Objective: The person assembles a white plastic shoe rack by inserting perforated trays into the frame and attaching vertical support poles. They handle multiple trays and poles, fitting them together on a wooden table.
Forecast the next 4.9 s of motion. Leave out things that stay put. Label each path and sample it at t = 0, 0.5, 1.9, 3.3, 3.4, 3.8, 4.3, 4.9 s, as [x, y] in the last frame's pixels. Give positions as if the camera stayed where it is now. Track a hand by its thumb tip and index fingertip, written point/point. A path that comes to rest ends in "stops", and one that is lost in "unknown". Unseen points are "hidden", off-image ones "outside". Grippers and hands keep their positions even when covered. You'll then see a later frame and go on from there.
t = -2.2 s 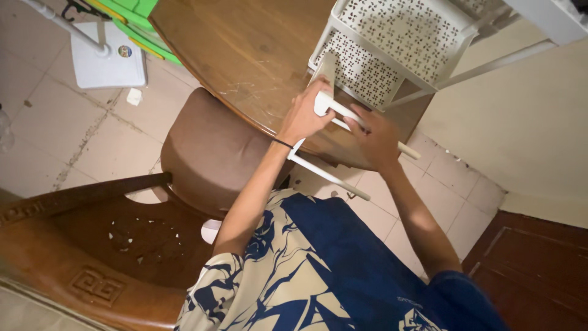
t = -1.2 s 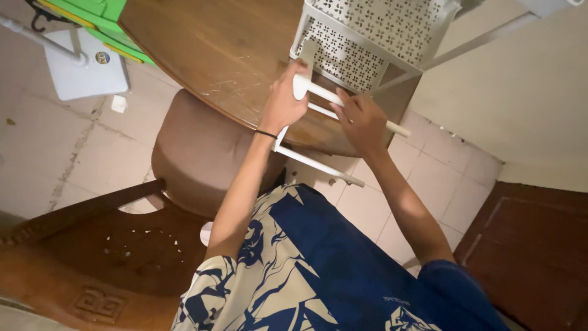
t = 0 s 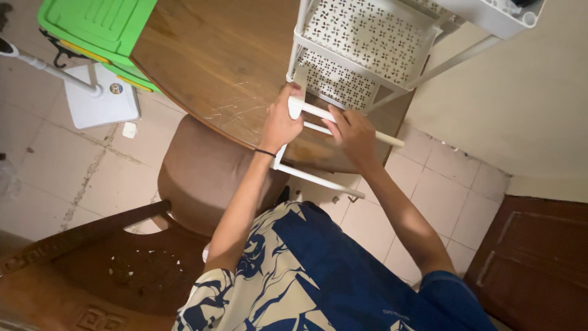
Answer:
white plastic tray with three poles: [299, 122] [297, 123] [293, 123] [293, 144] [288, 149] [270, 148] [268, 143] [281, 134]
left hand: [296, 111]/[298, 91] [296, 113]/[298, 93] [285, 106]/[288, 98] [285, 126]/[286, 107] [283, 135]/[272, 113] [269, 146]/[249, 119] [271, 142]/[245, 105] [279, 125]/[279, 102]
right hand: [325, 122]/[331, 108] [321, 122]/[328, 120] [323, 117]/[331, 110] [308, 156]/[313, 146] [301, 168]/[305, 158] [287, 178]/[286, 166] [289, 147]/[289, 133] [310, 123]/[311, 110]

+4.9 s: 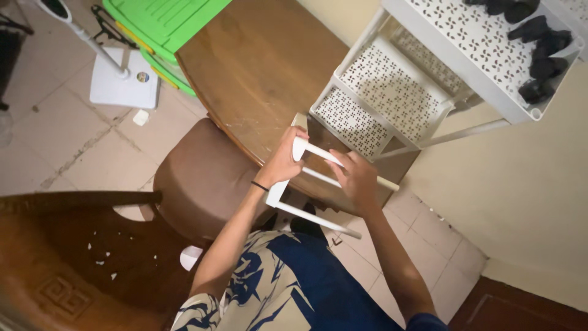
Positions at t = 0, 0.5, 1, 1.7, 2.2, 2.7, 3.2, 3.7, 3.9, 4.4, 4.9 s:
white plastic tray with three poles: [299, 165] [294, 159] [284, 155] [298, 162] [289, 158] [294, 163] [294, 163] [289, 157] [291, 157] [298, 165] [297, 154]
left hand: [298, 156]/[305, 137] [300, 143]/[305, 125] [290, 141]/[294, 121] [302, 148]/[309, 129] [291, 148]/[299, 128] [297, 152]/[305, 134] [299, 153]/[306, 133] [294, 144]/[300, 124] [296, 145]/[301, 126] [301, 155]/[307, 135] [292, 152]/[299, 133]
right hand: [329, 163]/[333, 152] [325, 149]/[329, 142] [323, 155]/[331, 143] [325, 155]/[334, 146] [322, 157]/[328, 145] [315, 158]/[323, 143] [317, 154]/[319, 151] [336, 157]/[345, 146] [336, 157]/[345, 149] [318, 158]/[327, 151] [327, 164]/[335, 151]

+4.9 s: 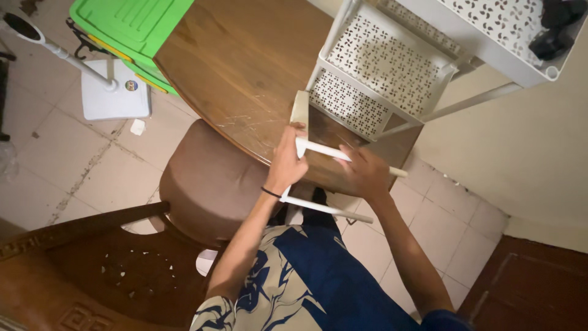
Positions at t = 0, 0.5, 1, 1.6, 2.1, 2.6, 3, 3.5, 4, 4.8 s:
white plastic tray with three poles: [303, 154] [306, 160] [304, 157] [302, 154] [310, 146] [309, 140] [310, 137] [311, 134] [302, 135] [284, 159]
left hand: [298, 154]/[302, 133] [312, 143]/[310, 124] [305, 136]/[305, 118] [302, 135]/[304, 117] [316, 118]/[311, 104] [320, 119]/[312, 89] [311, 130]/[313, 113] [316, 138]/[312, 107] [299, 149]/[288, 112] [276, 177]/[272, 146]
right hand: [336, 161]/[342, 146] [344, 157]/[350, 148] [345, 148]/[356, 136] [354, 153]/[362, 146] [344, 170]/[355, 147] [330, 186]/[332, 175] [326, 181]/[330, 169] [330, 174]/[335, 165] [335, 190]/[341, 186] [321, 212]/[320, 207]

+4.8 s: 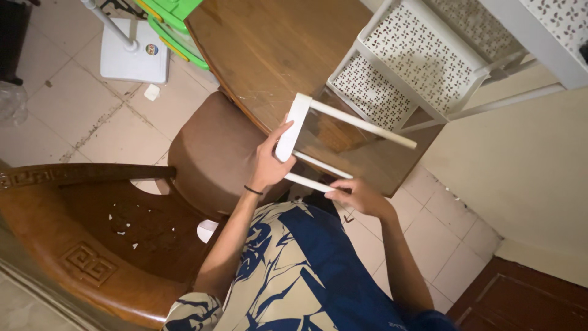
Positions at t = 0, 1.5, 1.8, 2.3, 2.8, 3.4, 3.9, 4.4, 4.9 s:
white plastic tray with three poles: [300, 138] [311, 129] [309, 123] [311, 122] [305, 121] [313, 128] [313, 128] [306, 136] [286, 133]
left hand: [290, 154]/[291, 122] [312, 125]/[320, 107] [311, 122]/[317, 104] [311, 125]/[316, 106] [310, 119]/[308, 106] [315, 126]/[317, 114] [318, 127]/[321, 114] [301, 141]/[300, 118] [286, 126]/[274, 111]
right hand: [328, 196]/[327, 192] [360, 144]/[367, 134] [357, 144]/[362, 131] [357, 140]/[358, 129] [362, 148]/[371, 137] [337, 145]/[346, 134] [337, 142]/[346, 137] [324, 177]/[327, 171] [309, 188]/[307, 179]

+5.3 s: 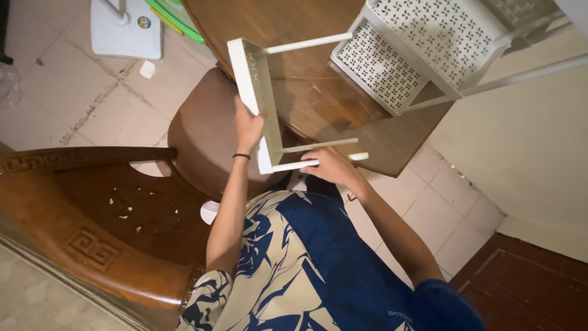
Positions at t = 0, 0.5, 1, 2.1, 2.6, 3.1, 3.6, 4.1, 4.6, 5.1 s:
white plastic tray with three poles: [262, 103] [240, 82] [260, 72] [248, 78] [278, 81] [297, 82] [316, 90] stops
left hand: [262, 109]/[248, 92] [248, 108]/[226, 82] [264, 109]/[237, 69] [257, 122]/[237, 91] [276, 120]/[265, 100] [289, 116]/[281, 95] [302, 124]/[283, 74] [342, 76]/[340, 32] [335, 72]/[348, 56] [336, 72]/[348, 52]
right hand: [302, 171]/[303, 160] [294, 160]/[294, 147] [307, 157]/[309, 151] [303, 157]/[309, 151] [315, 142]/[319, 139] [320, 140]/[326, 133] [374, 135]/[385, 123] [389, 110]/[398, 96] [383, 114]/[392, 106] [383, 107]/[393, 100]

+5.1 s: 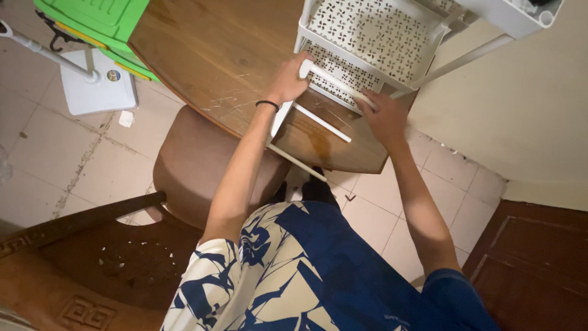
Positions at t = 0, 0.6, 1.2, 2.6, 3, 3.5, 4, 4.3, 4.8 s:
white plastic tray with three poles: [292, 99] [294, 100] [293, 99] [303, 93] stops
left hand: [305, 77]/[312, 58] [305, 80]/[310, 57] [303, 76]/[308, 54] [370, 120]/[373, 104] [381, 117]/[384, 107] [404, 116]/[397, 111] [411, 108]/[410, 99] [305, 84]/[301, 75] [401, 27]/outside
right hand: [356, 101]/[364, 92] [356, 97]/[363, 91] [369, 91]/[374, 85] [427, 126]/[375, 114] [405, 123]/[375, 112] [429, 121]/[399, 114] [418, 122]/[426, 108] [402, 118]/[405, 107] [471, 35]/outside

